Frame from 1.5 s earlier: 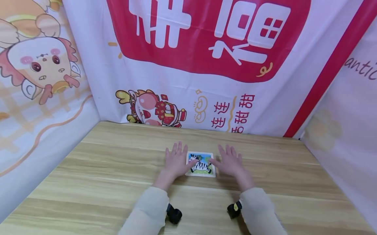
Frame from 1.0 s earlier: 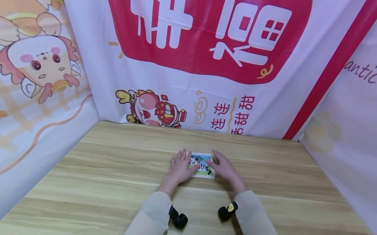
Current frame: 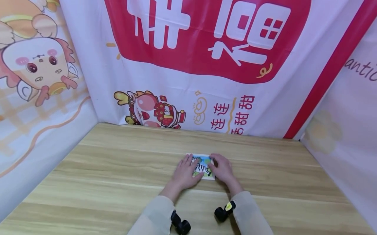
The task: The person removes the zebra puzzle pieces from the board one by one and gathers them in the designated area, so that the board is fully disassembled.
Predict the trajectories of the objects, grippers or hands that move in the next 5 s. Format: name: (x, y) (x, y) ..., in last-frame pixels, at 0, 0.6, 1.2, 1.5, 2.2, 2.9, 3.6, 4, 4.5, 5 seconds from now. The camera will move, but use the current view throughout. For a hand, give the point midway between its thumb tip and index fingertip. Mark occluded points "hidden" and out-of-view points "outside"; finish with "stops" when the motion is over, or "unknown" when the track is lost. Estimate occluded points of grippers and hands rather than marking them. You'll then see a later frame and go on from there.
light blue and green puzzle piece: (207, 159) (207, 159) (207, 159) (207, 159) (207, 158) (208, 158) (208, 158) (208, 157) (212, 155) (223, 156)
right hand: (205, 159) (206, 159) (206, 158) (206, 158) (205, 158) (206, 158) (205, 157) (206, 157) (212, 154) (223, 155)

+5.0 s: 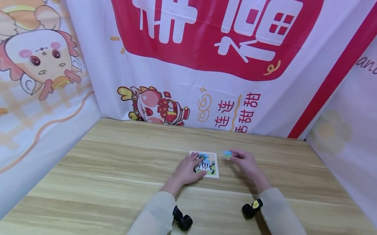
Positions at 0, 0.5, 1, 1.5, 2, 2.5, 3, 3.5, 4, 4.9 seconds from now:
light blue and green puzzle piece: (227, 155) (245, 156) (261, 158) (265, 159) stops
right hand: (227, 154) (243, 155) (258, 156) (264, 158) (265, 159) (266, 159) (267, 155) (246, 151) (223, 150) (206, 156)

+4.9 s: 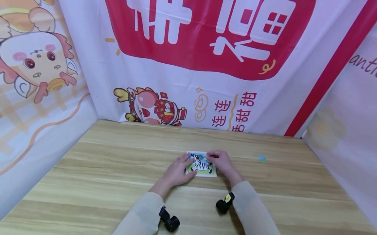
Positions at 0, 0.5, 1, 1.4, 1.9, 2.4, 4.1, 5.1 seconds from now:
blue puzzle piece with dark patch: (201, 156) (201, 156) (201, 156) (202, 156) (201, 156) (201, 155) (222, 149) (251, 152)
right hand: (204, 155) (202, 156) (202, 157) (202, 157) (201, 157) (201, 154) (222, 149) (250, 152)

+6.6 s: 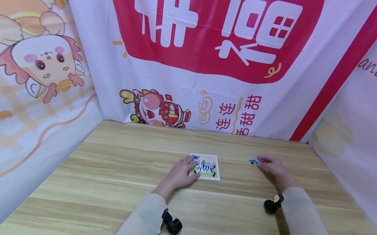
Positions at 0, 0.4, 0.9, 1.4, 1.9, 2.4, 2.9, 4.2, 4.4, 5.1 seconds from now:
right hand: (254, 159) (254, 159) (253, 153) (230, 150) (207, 154) (200, 157) (196, 160) (196, 157) stops

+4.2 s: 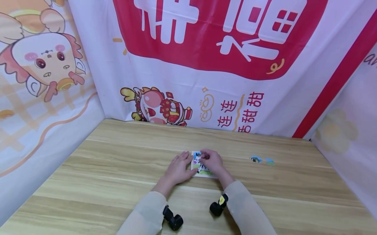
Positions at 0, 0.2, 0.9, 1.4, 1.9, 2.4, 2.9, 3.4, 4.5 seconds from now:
blue zebra head puzzle piece: (198, 156) (198, 156) (198, 156) (205, 153) (224, 148) (240, 148) (246, 153) (244, 155) (241, 157)
right hand: (197, 155) (197, 155) (198, 154) (205, 150) (224, 147) (241, 147) (246, 150) (244, 154) (241, 155)

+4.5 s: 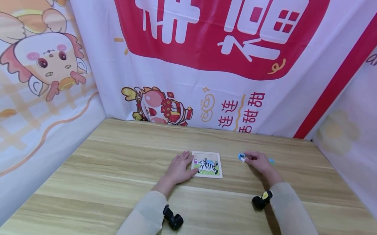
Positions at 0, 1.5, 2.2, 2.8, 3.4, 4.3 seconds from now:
right hand: (242, 156) (240, 152) (219, 159) (213, 164) stops

